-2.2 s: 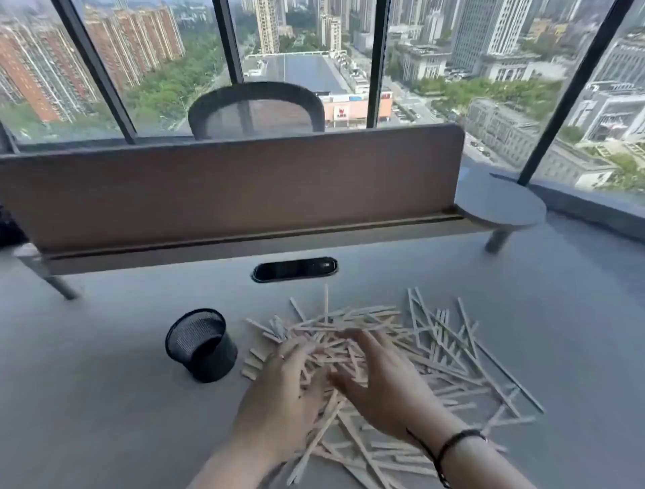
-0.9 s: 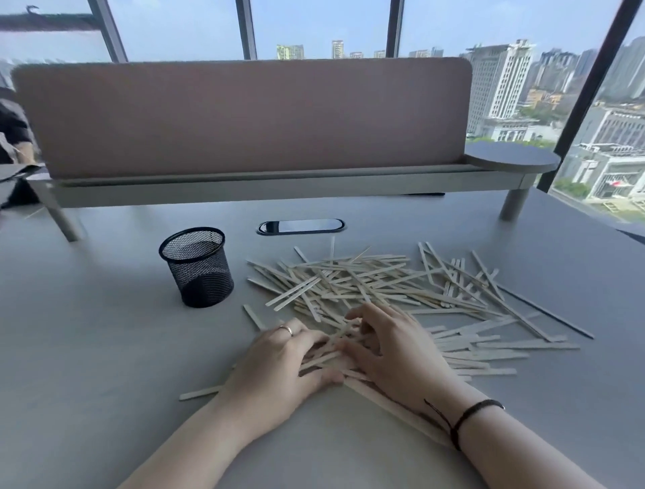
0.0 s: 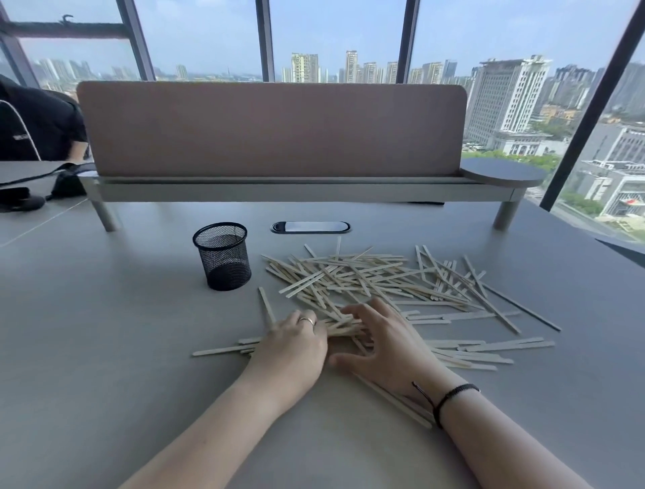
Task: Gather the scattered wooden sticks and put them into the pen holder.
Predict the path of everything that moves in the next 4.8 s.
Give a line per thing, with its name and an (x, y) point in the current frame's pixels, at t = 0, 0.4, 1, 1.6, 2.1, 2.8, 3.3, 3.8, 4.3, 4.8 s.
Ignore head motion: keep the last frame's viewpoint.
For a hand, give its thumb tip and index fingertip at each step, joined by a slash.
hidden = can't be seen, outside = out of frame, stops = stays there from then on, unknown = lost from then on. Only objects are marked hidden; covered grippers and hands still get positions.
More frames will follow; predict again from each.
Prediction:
bunch of wooden sticks: (328, 330) (313, 326) (281, 294) (242, 289) (295, 342) (304, 338) (306, 340) (289, 316) (248, 279) (248, 282)
bunch of wooden sticks: (428, 349) (428, 349) (428, 349) (361, 345) (362, 344) (362, 345) (363, 340) (359, 336) (358, 337) (344, 244)
left hand: (301, 352)/(310, 349) (289, 335)/(307, 330) (301, 302)/(274, 314) (264, 280)/(235, 321) (322, 352)/(311, 337) (309, 338)/(308, 330) (313, 337)/(316, 331) (280, 326)/(292, 308) (256, 273)/(261, 296) (259, 277)/(255, 296)
right hand: (328, 360)/(338, 307) (332, 356)/(341, 305) (331, 355)/(337, 316) (341, 394)/(352, 307) (343, 359)/(347, 328) (327, 355)/(361, 338) (326, 354)/(367, 341) (330, 345)/(372, 339) (330, 342)/(380, 345) (317, 236)/(361, 279)

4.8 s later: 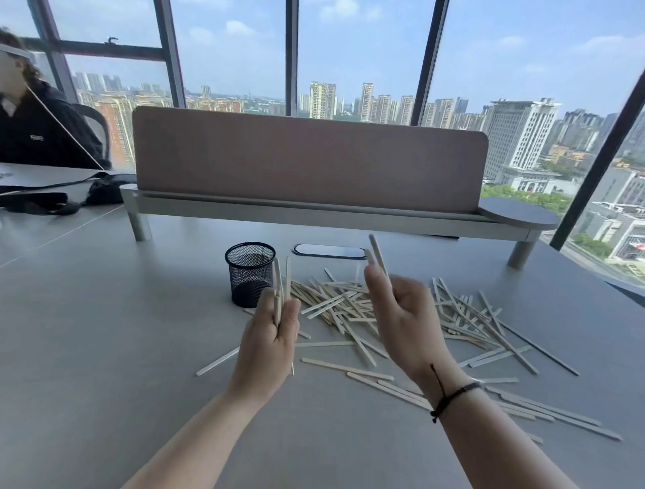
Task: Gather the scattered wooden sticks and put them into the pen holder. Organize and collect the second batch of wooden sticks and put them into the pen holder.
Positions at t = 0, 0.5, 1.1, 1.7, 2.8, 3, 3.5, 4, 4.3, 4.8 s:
bunch of wooden sticks: (281, 302) (285, 320) (247, 304) (212, 297) (247, 277) (254, 280) (264, 287) stops
bunch of wooden sticks: (386, 277) (353, 322) (301, 292) (251, 238) (279, 289) stops
bunch of wooden sticks: hidden hidden hidden hidden (451, 398) (451, 398) (451, 398) (410, 387) (389, 383) (377, 382)
left hand: (293, 299)/(287, 317) (310, 303)/(285, 330) (270, 282)/(250, 325) (226, 276)/(214, 316) (248, 213)/(242, 257) (247, 224)/(244, 266) (326, 337)/(317, 319) (350, 382)/(319, 320) (409, 401)/(390, 329) (367, 396)/(337, 329)
right hand: (362, 268)/(395, 310) (319, 300)/(354, 338) (282, 258)/(294, 301) (232, 211)/(241, 236) (342, 346)/(341, 339) (351, 358)/(350, 355) (347, 352)/(350, 340) (403, 362)/(417, 333) (377, 341)/(378, 324) (431, 346)/(448, 331)

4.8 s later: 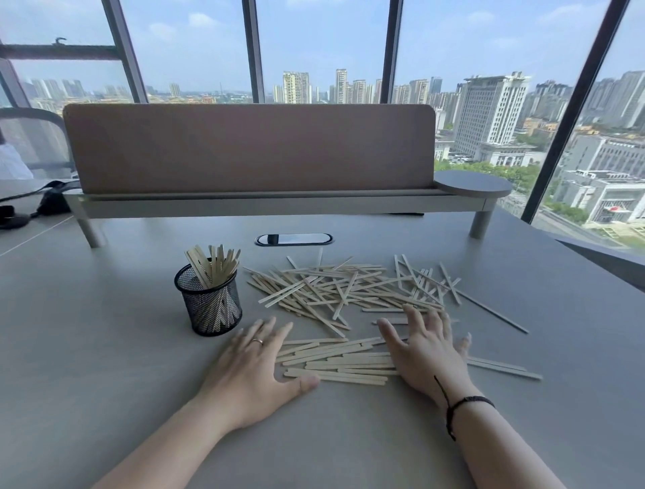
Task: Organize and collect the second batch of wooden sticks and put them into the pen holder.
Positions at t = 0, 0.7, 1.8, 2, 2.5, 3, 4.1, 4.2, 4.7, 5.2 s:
bunch of wooden sticks: (338, 361) (322, 351) (330, 354) (332, 353) (318, 361) (319, 355) (279, 344) (282, 348) (285, 345) (284, 343)
left hand: (317, 375)/(291, 313) (315, 370)/(306, 322) (308, 377)/(312, 351) (303, 373)/(306, 356) (330, 387)/(315, 343) (299, 367)/(307, 364) (302, 364)/(254, 355) (303, 363)/(255, 359) (304, 357)/(269, 360) (276, 354)/(278, 341)
right hand: (383, 319)/(404, 304) (358, 326)/(375, 307) (353, 322)/(363, 316) (358, 326)/(367, 321) (330, 346)/(341, 334) (320, 364)/(333, 345) (325, 363)/(334, 346) (326, 362)/(334, 348) (303, 374)/(317, 332) (310, 334)/(306, 311)

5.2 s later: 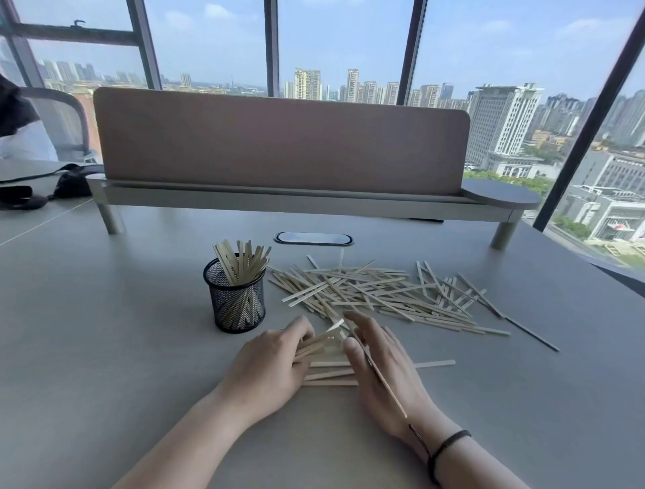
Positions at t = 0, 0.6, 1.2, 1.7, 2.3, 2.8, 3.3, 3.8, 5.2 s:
bunch of wooden sticks: (310, 345) (263, 303) (267, 313) (257, 310) (247, 303) (239, 296) (245, 298) (256, 299) (258, 308)
bunch of wooden sticks: (341, 373) (335, 375) (335, 375) (336, 369) (320, 274) (320, 283) (326, 296) (346, 321) (376, 310)
left hand: (306, 356)/(309, 344) (288, 295)/(266, 333) (292, 301)/(262, 341) (286, 298)/(257, 336) (281, 292)/(253, 332) (276, 290)/(249, 327) (279, 292)/(250, 330) (283, 294)/(260, 331) (288, 300)/(277, 339)
right hand: (348, 340)/(341, 315) (320, 383)/(319, 356) (334, 373)/(344, 372) (332, 361)/(340, 363) (325, 291)/(320, 296) (296, 287)/(321, 277) (311, 297)/(323, 294) (333, 317)/(341, 326) (345, 286)/(371, 322)

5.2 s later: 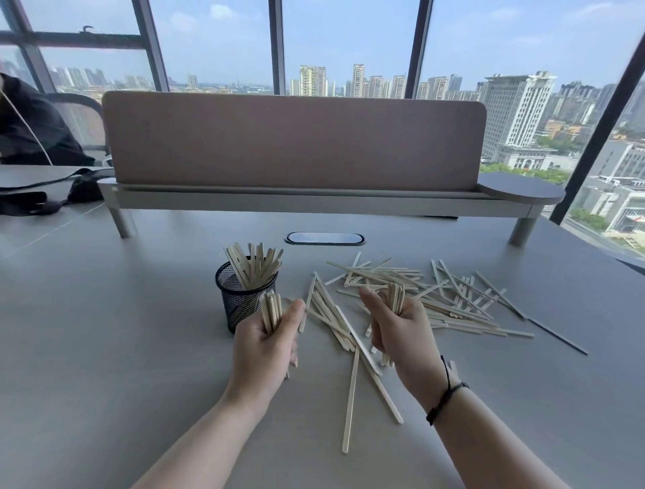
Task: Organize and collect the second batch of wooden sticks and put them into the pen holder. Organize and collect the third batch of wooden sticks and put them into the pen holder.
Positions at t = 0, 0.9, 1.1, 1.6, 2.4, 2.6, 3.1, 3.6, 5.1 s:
bunch of wooden sticks: (273, 318) (244, 312) (244, 310) (244, 299) (267, 270) stops
bunch of wooden sticks: (392, 313) (257, 271) stops
pile of wooden sticks: (418, 298) (418, 298) (418, 298) (418, 298) (418, 298) (418, 298) (413, 306) (397, 304) (358, 324)
left hand: (302, 305)/(291, 345) (279, 294)/(257, 337) (277, 294)/(252, 336) (274, 283)/(247, 324) (289, 242)/(286, 233) (385, 388)/(370, 333) (421, 446)/(397, 330) (393, 396)/(370, 368) (371, 364)/(342, 313)
right hand: (361, 290)/(388, 327) (234, 204)/(238, 215) (272, 224)/(273, 226) (389, 343)/(395, 335) (371, 343)/(373, 330) (374, 335)/(373, 326) (370, 298)/(365, 306) (448, 287)/(468, 279) (369, 319)/(371, 319)

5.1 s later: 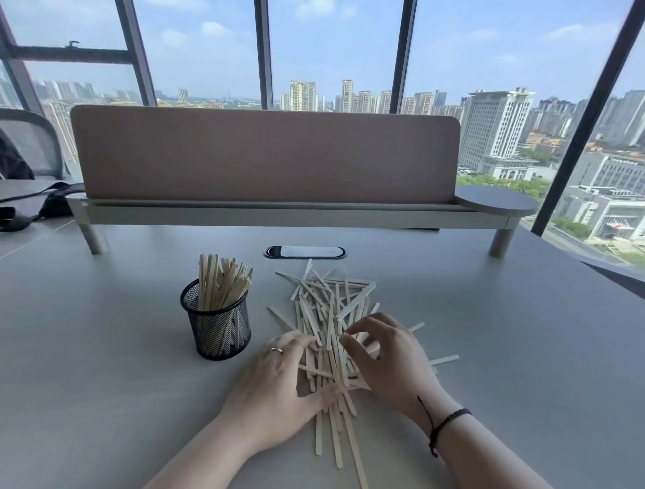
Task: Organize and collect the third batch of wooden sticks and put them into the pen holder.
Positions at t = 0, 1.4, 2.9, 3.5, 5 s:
pile of wooden sticks: (333, 343) (343, 365) (351, 366) (349, 361) (344, 369)
left hand: (342, 387)/(316, 332) (341, 392)/(342, 344) (344, 412)/(327, 324) (339, 392)/(322, 334) (335, 391)/(320, 332)
right hand: (342, 338)/(346, 337) (353, 338)/(354, 317) (376, 323)/(387, 305) (364, 324)/(380, 323) (299, 291)/(290, 295)

